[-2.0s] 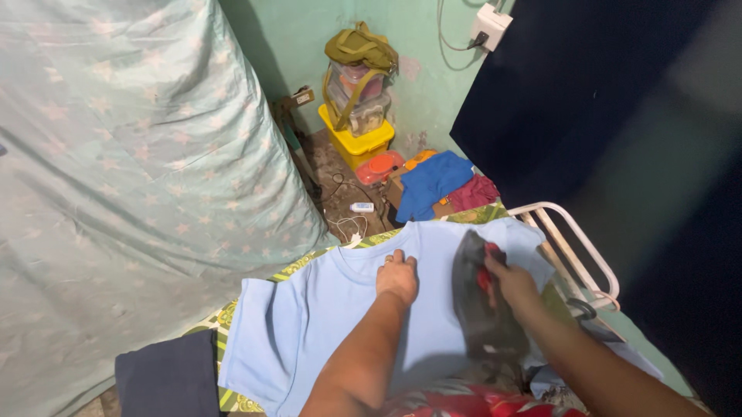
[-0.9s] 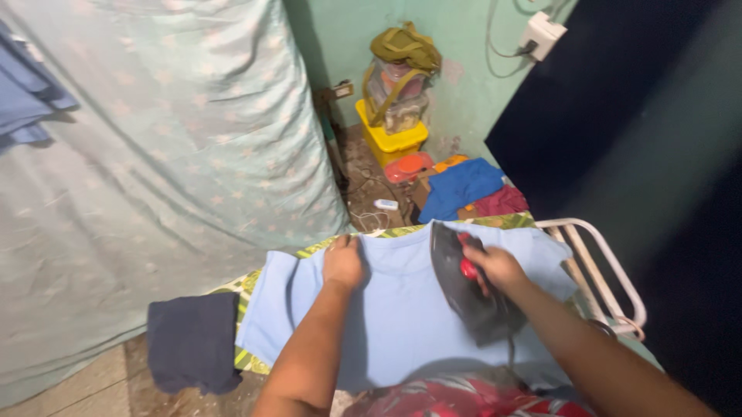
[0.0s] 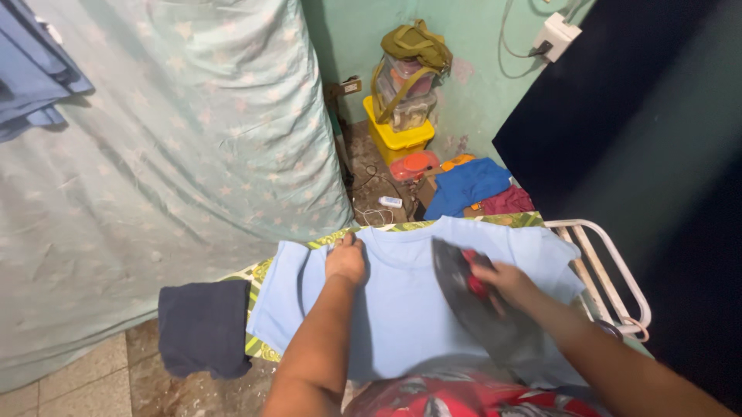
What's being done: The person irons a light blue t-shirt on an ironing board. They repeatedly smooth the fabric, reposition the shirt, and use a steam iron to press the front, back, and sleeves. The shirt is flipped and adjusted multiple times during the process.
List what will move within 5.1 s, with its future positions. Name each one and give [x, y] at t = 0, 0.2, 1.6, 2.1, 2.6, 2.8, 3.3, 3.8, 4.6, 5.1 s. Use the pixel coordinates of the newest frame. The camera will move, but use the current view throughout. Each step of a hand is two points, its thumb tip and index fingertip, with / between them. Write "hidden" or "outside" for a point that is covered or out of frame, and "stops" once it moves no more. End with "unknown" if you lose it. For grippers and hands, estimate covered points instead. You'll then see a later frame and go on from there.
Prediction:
black and red steam iron: [481, 301] [488, 309] [431, 272] [507, 318] [485, 308] [474, 331] [392, 282] [386, 278] [351, 278] [373, 311]
light blue t-shirt: [408, 307] [408, 307] [405, 317] [410, 304] [408, 308] [401, 310] [406, 327] [408, 333] [422, 323] [434, 257]
left hand: [356, 257]/[358, 244] [356, 257]/[357, 243] [358, 254]/[362, 239] [358, 260]/[359, 239] [355, 257]/[355, 239] [350, 261]/[337, 237] [312, 253]/[306, 241] [293, 258]/[291, 252] [297, 254]/[297, 254] [305, 264]/[295, 264]
right hand: [472, 266]/[470, 276] [479, 278]/[481, 290] [424, 247]/[433, 263] [497, 285]/[499, 297] [475, 277]/[475, 288] [467, 308]/[466, 309] [378, 251]/[388, 260] [371, 252]/[384, 262] [336, 251]/[350, 263] [362, 286]/[372, 292]

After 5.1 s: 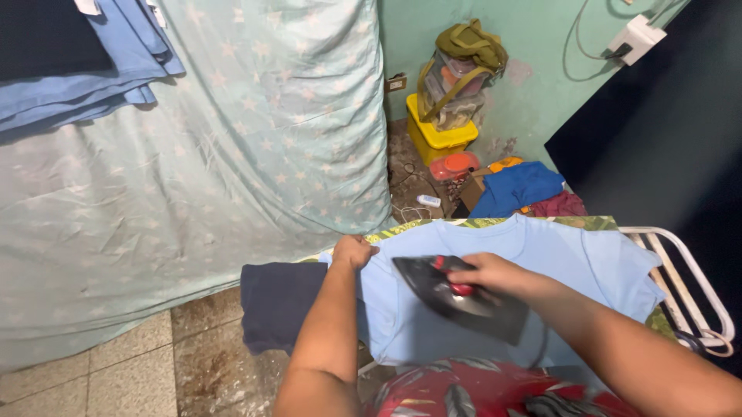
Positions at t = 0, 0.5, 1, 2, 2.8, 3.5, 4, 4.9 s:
black and red steam iron: [461, 297] [426, 255] [417, 249] [423, 262] [489, 294] [448, 248] [419, 257] [485, 318]
light blue t-shirt: [510, 249] [485, 313] [486, 310] [495, 309] [448, 313] [494, 308] [476, 311] [481, 273]
left hand: [378, 248]/[366, 248] [371, 240]/[367, 244] [366, 242]/[364, 245] [367, 240]/[363, 244] [375, 243]/[367, 242] [373, 239]/[368, 241] [370, 237]/[366, 239] [366, 234]/[366, 234]
right hand: [452, 270]/[458, 278] [410, 225]/[423, 240] [399, 220]/[409, 221] [409, 234]/[419, 248] [482, 265]/[484, 282] [434, 218]/[443, 233] [406, 226]/[418, 244] [484, 316]/[482, 310]

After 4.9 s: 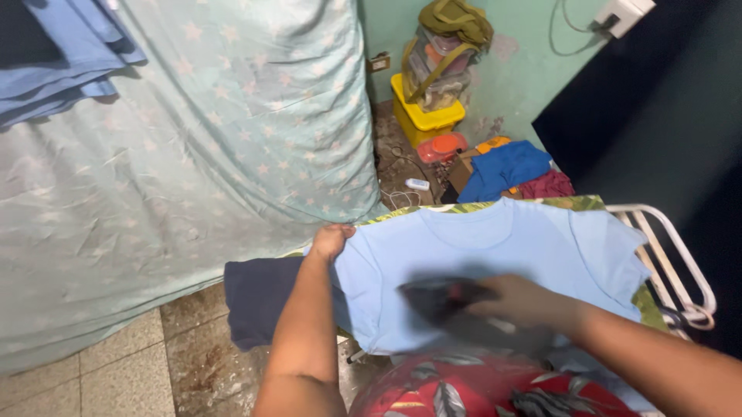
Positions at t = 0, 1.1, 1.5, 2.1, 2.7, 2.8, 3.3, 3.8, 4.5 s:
black and red steam iron: [470, 313] [447, 232] [415, 245] [564, 313] [569, 284] [588, 314] [703, 255] [696, 257] [696, 257]
light blue t-shirt: [470, 266] [488, 299] [467, 305] [477, 280] [477, 275] [475, 276] [484, 284] [497, 282] [558, 250]
left hand: [354, 229]/[354, 230] [360, 233]/[358, 235] [361, 232]/[358, 234] [431, 248]/[406, 216] [430, 253]/[407, 226] [420, 247]/[405, 226] [364, 253]/[358, 247] [361, 265]/[357, 255] [318, 147]/[309, 149]
right hand: [467, 312]/[467, 305] [431, 200]/[442, 218] [399, 213]/[414, 231] [567, 279]/[568, 299] [567, 249]/[570, 269] [589, 280]/[588, 293] [708, 221]/[713, 242] [622, 224]/[635, 212] outside

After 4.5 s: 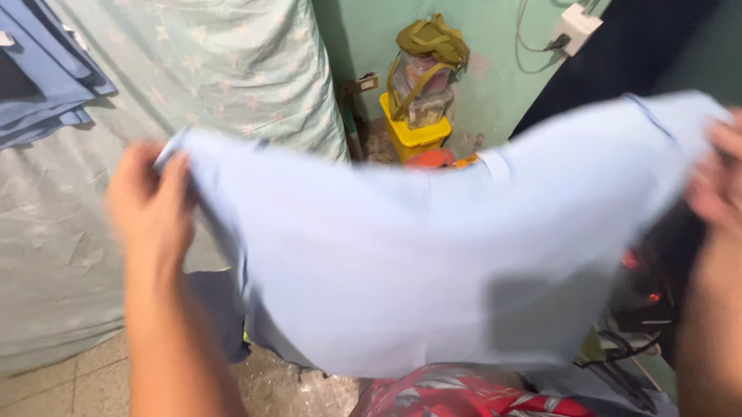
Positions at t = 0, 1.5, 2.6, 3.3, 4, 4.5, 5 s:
black and red steam iron: [641, 284] [641, 284] [641, 284] [641, 284] [641, 284] [633, 273] [514, 332]
light blue t-shirt: [429, 261] [410, 289] [422, 292] [418, 295] [419, 293] [424, 291] [422, 286]
left hand: [190, 167]/[185, 169] [290, 243]/[300, 252] [295, 240]/[292, 250] [283, 323]/[280, 327] [306, 326]/[291, 309] [424, 312]/[410, 276] [426, 313]/[411, 274]
right hand: [706, 141]/[707, 137] [500, 222]/[501, 225] [518, 215]/[518, 216] [562, 302]/[553, 301] [566, 312]/[579, 311] [630, 246]/[644, 262] [512, 306]/[525, 307]

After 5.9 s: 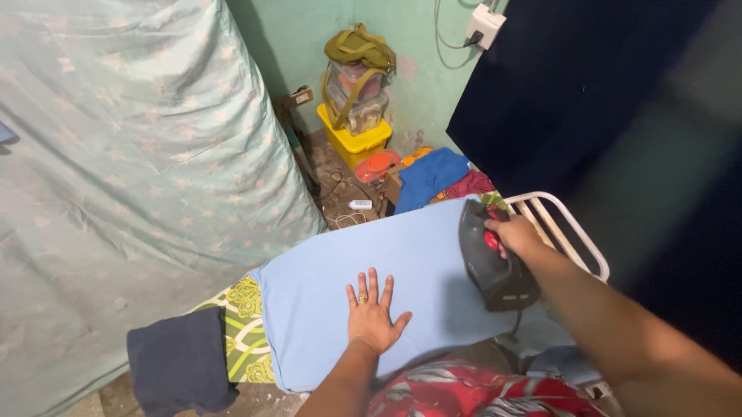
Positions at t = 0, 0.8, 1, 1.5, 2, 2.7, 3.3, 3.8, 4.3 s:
black and red steam iron: [495, 257] [434, 330] [458, 272] [359, 280] [451, 248] [477, 242] [467, 238] [467, 235] [426, 250]
light blue t-shirt: [388, 284] [392, 278] [388, 292] [395, 319] [400, 305] [407, 296] [376, 275] [399, 281] [398, 302]
left hand: [407, 315]/[388, 277] [362, 305]/[344, 278] [347, 315]/[327, 291] [339, 320]/[307, 302] [335, 322]/[305, 301] [338, 315]/[309, 296] [388, 311]/[366, 280] [374, 314]/[357, 288] [278, 319]/[263, 317]
right hand: [487, 226]/[494, 232] [438, 323]/[442, 308] [440, 252]/[449, 245] [338, 264]/[351, 254] [431, 233]/[435, 222] [457, 215]/[466, 203] [460, 218]/[473, 219] [451, 207]/[470, 205] [404, 240]/[408, 228]

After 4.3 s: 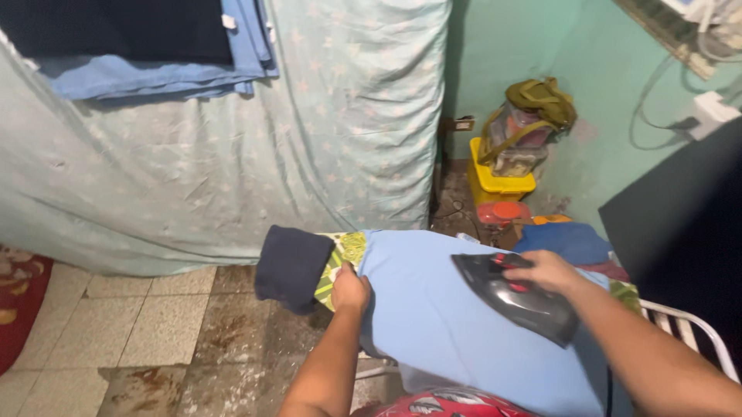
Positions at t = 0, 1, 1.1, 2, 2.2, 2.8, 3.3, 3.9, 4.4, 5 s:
black and red steam iron: [518, 295] [386, 254] [385, 250] [525, 299] [423, 267] [380, 253] [483, 272] [438, 304] [387, 303] [392, 304]
light blue t-shirt: [470, 324] [451, 305] [451, 305] [457, 304] [460, 320] [450, 307] [461, 308] [478, 266] [465, 274] [472, 274]
left hand: [364, 277]/[353, 269] [355, 267]/[353, 270] [355, 267]/[353, 270] [348, 267]/[344, 271] [353, 266]/[350, 269] [353, 267]/[352, 270] [355, 266]/[353, 270] [351, 286]/[346, 284] [349, 319]/[345, 320] [345, 314]/[347, 315]
right hand: [507, 273]/[513, 266] [371, 233]/[386, 227] [369, 231]/[384, 227] [516, 275]/[518, 271] [410, 245]/[424, 239] [364, 235]/[377, 226] [469, 245]/[485, 243] [427, 286]/[439, 286] [369, 287]/[385, 280] [377, 294]/[390, 284]

